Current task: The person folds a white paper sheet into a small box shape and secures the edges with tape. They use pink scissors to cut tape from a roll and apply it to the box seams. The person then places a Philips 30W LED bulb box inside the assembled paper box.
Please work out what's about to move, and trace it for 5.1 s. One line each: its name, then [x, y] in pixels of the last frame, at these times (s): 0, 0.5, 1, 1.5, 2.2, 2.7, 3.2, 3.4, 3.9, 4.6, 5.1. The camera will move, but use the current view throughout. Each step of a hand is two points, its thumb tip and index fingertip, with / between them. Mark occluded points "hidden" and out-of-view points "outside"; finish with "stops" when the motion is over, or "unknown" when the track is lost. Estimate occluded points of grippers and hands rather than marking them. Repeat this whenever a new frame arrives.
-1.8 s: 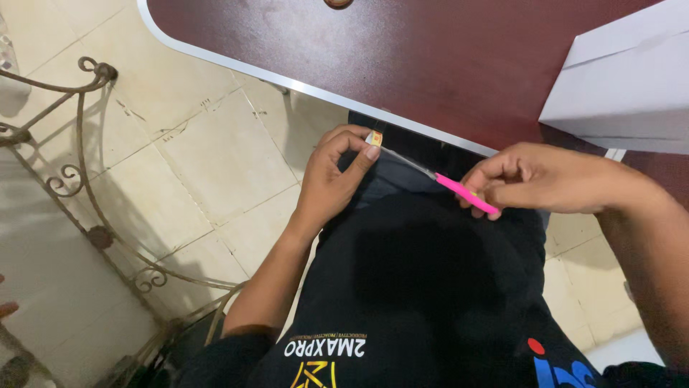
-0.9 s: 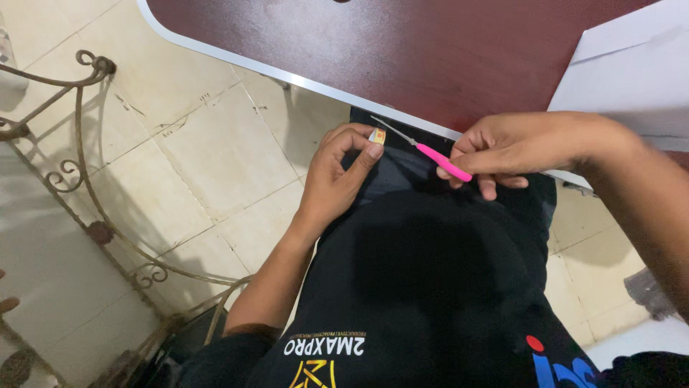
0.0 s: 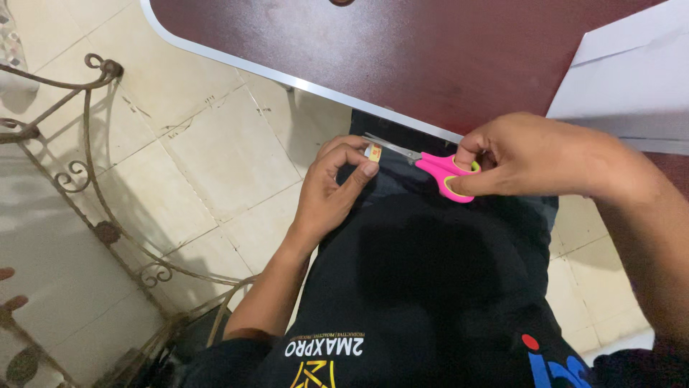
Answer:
pink scissors: [424, 162] [460, 67] [472, 82] stops
small tape roll with yellow and red core: [372, 152] [362, 137] [370, 140] [371, 145] [364, 134] [363, 130] [363, 126] [372, 147] stops
piece of clear tape: hidden hidden hidden hidden hidden hidden hidden hidden [379, 106] [445, 151] [565, 247]
left hand: [376, 165]/[368, 167] [367, 153]/[360, 154] [373, 160]/[366, 158] [376, 163]/[368, 159] [368, 146]/[361, 145] [365, 142]/[360, 142] [361, 144]/[349, 121] [378, 142]/[367, 121] [387, 124]/[382, 118] [446, 166]/[450, 161] [584, 263]/[581, 269]
right hand: [451, 189]/[479, 187] [476, 102]/[511, 79] [425, 114]/[428, 83] [380, 138]/[374, 95] [378, 100]/[379, 69] [378, 102]/[382, 52] [418, 93]/[417, 69] [420, 113]/[421, 87] [424, 120]/[430, 90] [451, 152]/[421, 153] [569, 245]/[535, 237]

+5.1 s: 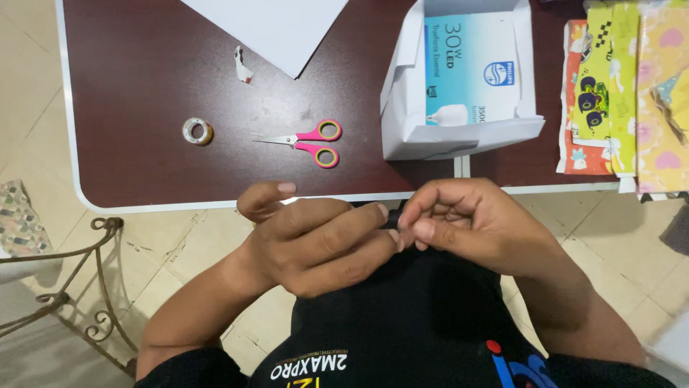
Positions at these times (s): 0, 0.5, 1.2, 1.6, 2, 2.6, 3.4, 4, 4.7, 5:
piece of clear tape: [401, 230] [430, 237] [439, 238] [437, 222] [455, 148] [423, 138] [427, 132] [429, 133] hidden hidden
Philips bulb box in white paper wrapping: [461, 78] [461, 78] [461, 78] [461, 78] [461, 78] [461, 78] [461, 78] [461, 78] [480, 84] [483, 84]
left hand: [395, 241]/[390, 247] [428, 244]/[426, 244] [423, 233]/[436, 234] [418, 224]/[428, 225] [402, 178]/[407, 166] [406, 177]/[410, 158] [399, 169]/[411, 162] [406, 171]/[406, 173] [414, 183]/[408, 176] [417, 205]/[402, 173]
right hand: [418, 224]/[402, 227] [458, 216]/[432, 231] [453, 241]/[434, 241] [456, 226]/[453, 221] [475, 154]/[472, 147] [440, 144]/[446, 130] [442, 131]/[454, 126] [445, 127]/[458, 121] [496, 180]/[521, 108] [499, 178]/[536, 101]

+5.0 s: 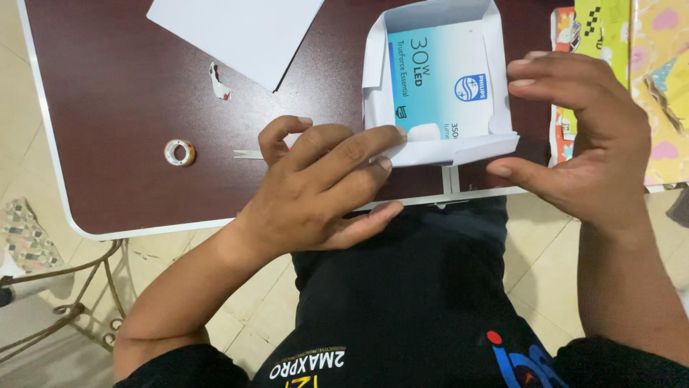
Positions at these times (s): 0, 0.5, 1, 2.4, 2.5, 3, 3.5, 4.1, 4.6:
Philips bulb box in white paper wrapping: [437, 83] [428, 87] [423, 87] [411, 92] [407, 93] [401, 99] [392, 100] [396, 94] [401, 90]
left hand: [396, 207]/[378, 176] [386, 213]/[360, 178] [386, 206]/[357, 178] [431, 169]/[415, 162] [427, 169]/[411, 162] [427, 179]/[410, 170] [400, 181]/[398, 181] [359, 174]/[363, 164] [359, 169]/[367, 161]
right hand: [481, 173]/[513, 89] [464, 154]/[514, 93] [466, 142]/[487, 133] [487, 169]/[529, 102] [463, 183]/[504, 152] [441, 182]/[458, 157] [440, 176]/[453, 161] [448, 164]/[461, 150] [450, 172]/[469, 149]

